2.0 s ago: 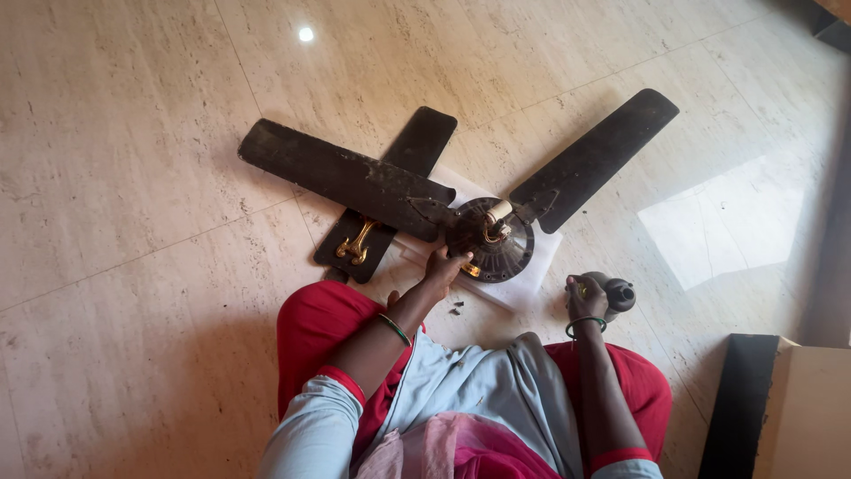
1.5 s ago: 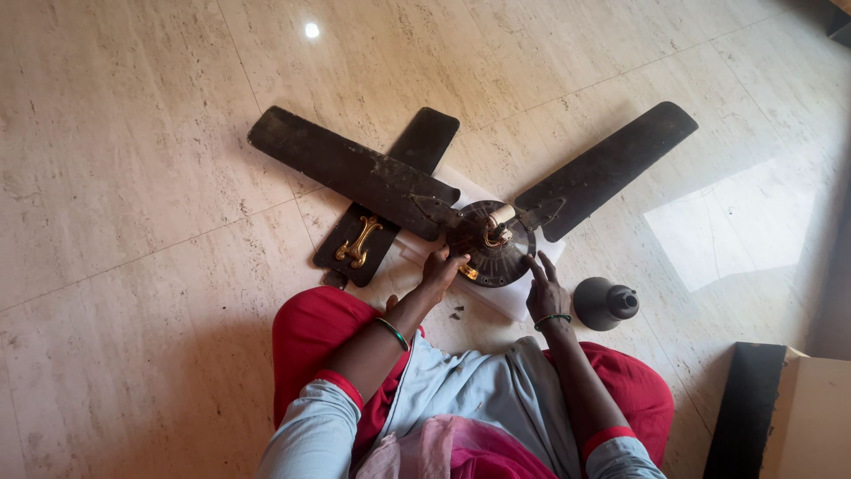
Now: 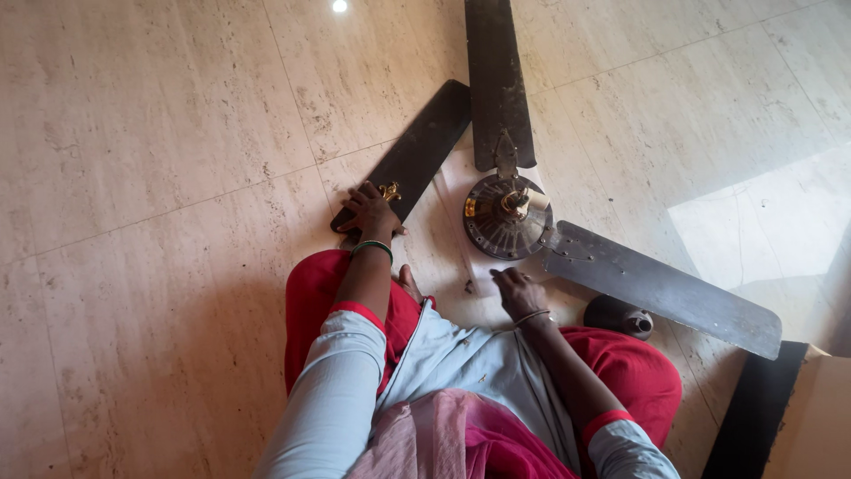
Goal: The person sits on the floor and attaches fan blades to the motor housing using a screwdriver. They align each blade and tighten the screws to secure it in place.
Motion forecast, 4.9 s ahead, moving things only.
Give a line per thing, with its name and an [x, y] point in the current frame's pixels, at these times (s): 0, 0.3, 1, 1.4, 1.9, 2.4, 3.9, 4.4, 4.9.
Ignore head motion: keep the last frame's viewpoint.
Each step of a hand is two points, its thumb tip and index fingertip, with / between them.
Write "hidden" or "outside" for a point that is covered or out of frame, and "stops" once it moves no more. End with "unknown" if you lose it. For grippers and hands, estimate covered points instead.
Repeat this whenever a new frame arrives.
ceiling fan motor with two attached blades: [507, 217] [507, 217] [507, 217] [507, 217] [507, 210] [510, 194] [508, 186] stops
dark fan blade with gold bracket: [404, 158] [404, 159] [345, 83] [246, 198] [294, 177] [304, 172] [328, 186] [336, 180] [336, 177]
dark cone-shaped fan canopy: [618, 318] [618, 318] [618, 318] [618, 318] [618, 318] [618, 318] [657, 345] [669, 367] [683, 391]
yellow-handled screwdriver: hidden hidden hidden hidden [514, 291] [501, 273] hidden hidden hidden
left hand: [404, 234]/[362, 181] [400, 233]/[359, 176] [379, 193]/[331, 134] [382, 188]/[378, 173] [398, 186]/[396, 174] [406, 188]/[402, 173] [411, 193]/[403, 185] [422, 196]/[403, 188] [419, 201]/[404, 196]
right hand: [494, 283]/[491, 271] [473, 296]/[460, 278] [471, 288]/[461, 283] [477, 284]/[470, 277] [517, 244]/[505, 259] [514, 227]/[510, 240] [630, 337]/[646, 346] [683, 343]/[698, 351] [486, 282]/[481, 280]

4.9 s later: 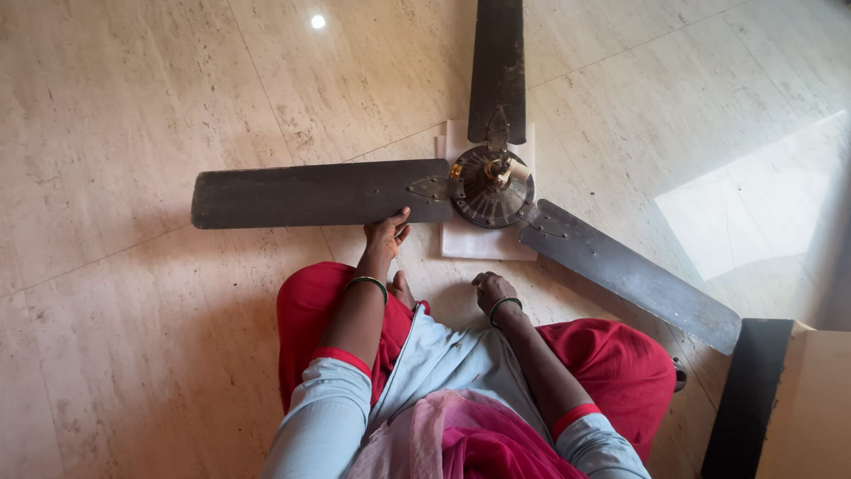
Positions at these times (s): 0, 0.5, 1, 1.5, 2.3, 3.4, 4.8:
dark fan blade with gold bracket: [323, 194] [320, 199] [319, 199] [329, 203] [339, 220] stops
left hand: [407, 211]/[392, 208] [407, 215]/[393, 212] [409, 213]/[394, 210] [409, 216]/[397, 212] [406, 219]/[396, 226] stops
right hand: [480, 286]/[475, 283] [501, 182]/[498, 177] [489, 231]/[491, 217] [485, 233]/[486, 215] [466, 226]/[452, 193] [464, 190]/[463, 184] [454, 193]/[459, 185]

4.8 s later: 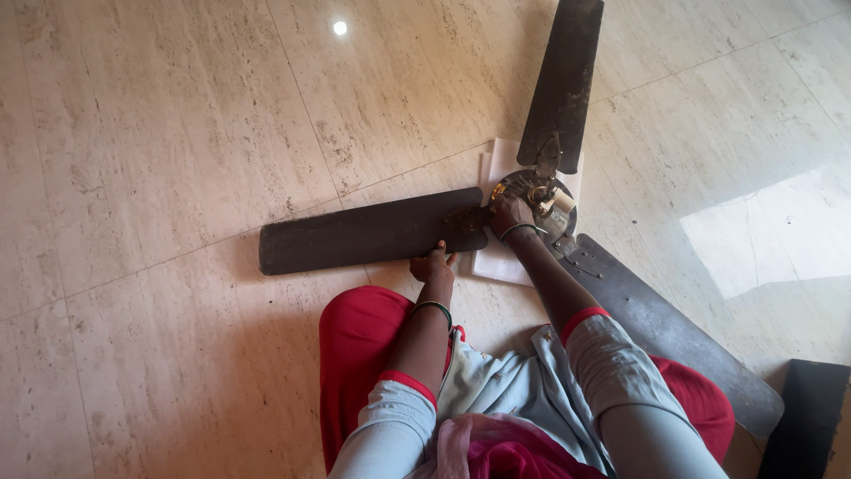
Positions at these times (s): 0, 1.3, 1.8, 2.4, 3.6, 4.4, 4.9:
yellow-handled screwdriver: [565, 258] [567, 263] [569, 265] hidden [592, 173] [506, 297] [523, 287]
right hand: [489, 215]/[494, 207] [493, 206]/[500, 201] [493, 207]/[494, 203] [499, 207]/[496, 200] [597, 159]/[575, 150] [508, 272]/[504, 268] [515, 293]/[516, 288]

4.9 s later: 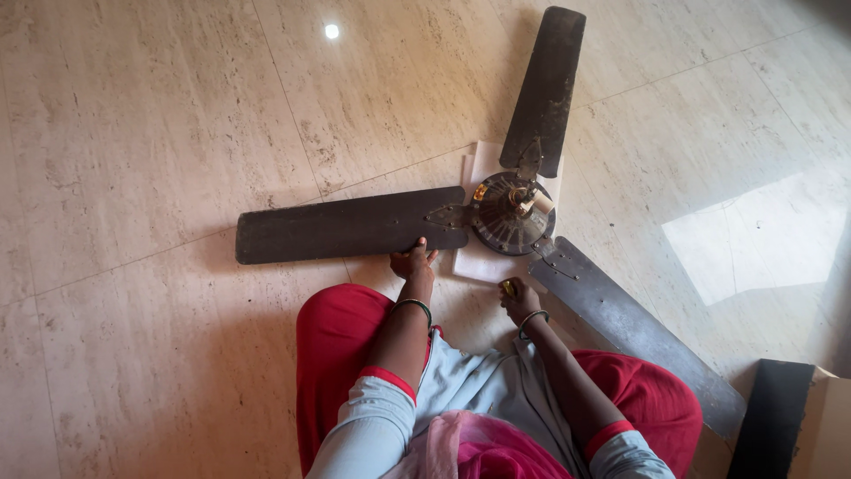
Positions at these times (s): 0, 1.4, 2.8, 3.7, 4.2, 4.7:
yellow-handled screwdriver: [508, 287] [507, 224] [495, 198] [487, 197] [483, 198] [573, 208]
right hand: [500, 294]/[502, 289] [514, 215]/[519, 203] [501, 190]/[505, 176] [491, 185]/[494, 181] [488, 189]/[485, 178] [592, 205]/[605, 195]

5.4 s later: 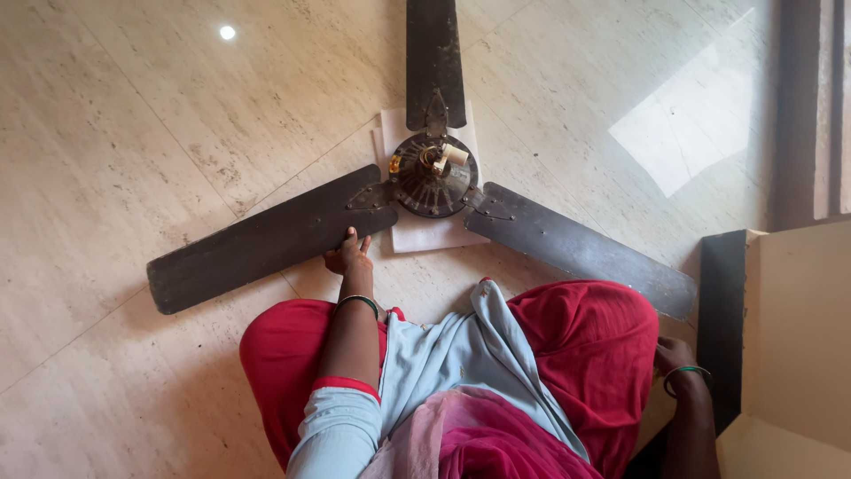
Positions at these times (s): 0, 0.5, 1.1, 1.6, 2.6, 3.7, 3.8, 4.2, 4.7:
dark cone-shaped fan canopy: hidden hidden [756, 310] [421, 258] [429, 263] stops
yellow-handled screwdriver: hidden hidden [763, 382] [463, 295] [421, 162] [397, 167] [398, 168] [394, 169] [389, 172]
right hand: [639, 330]/[642, 337] [650, 309]/[654, 308] [745, 362]/[765, 372] [427, 262]/[439, 247] [426, 147]/[431, 136] [403, 159]/[398, 142] [402, 160]/[397, 142] [394, 163]/[393, 151] [391, 165]/[388, 154]

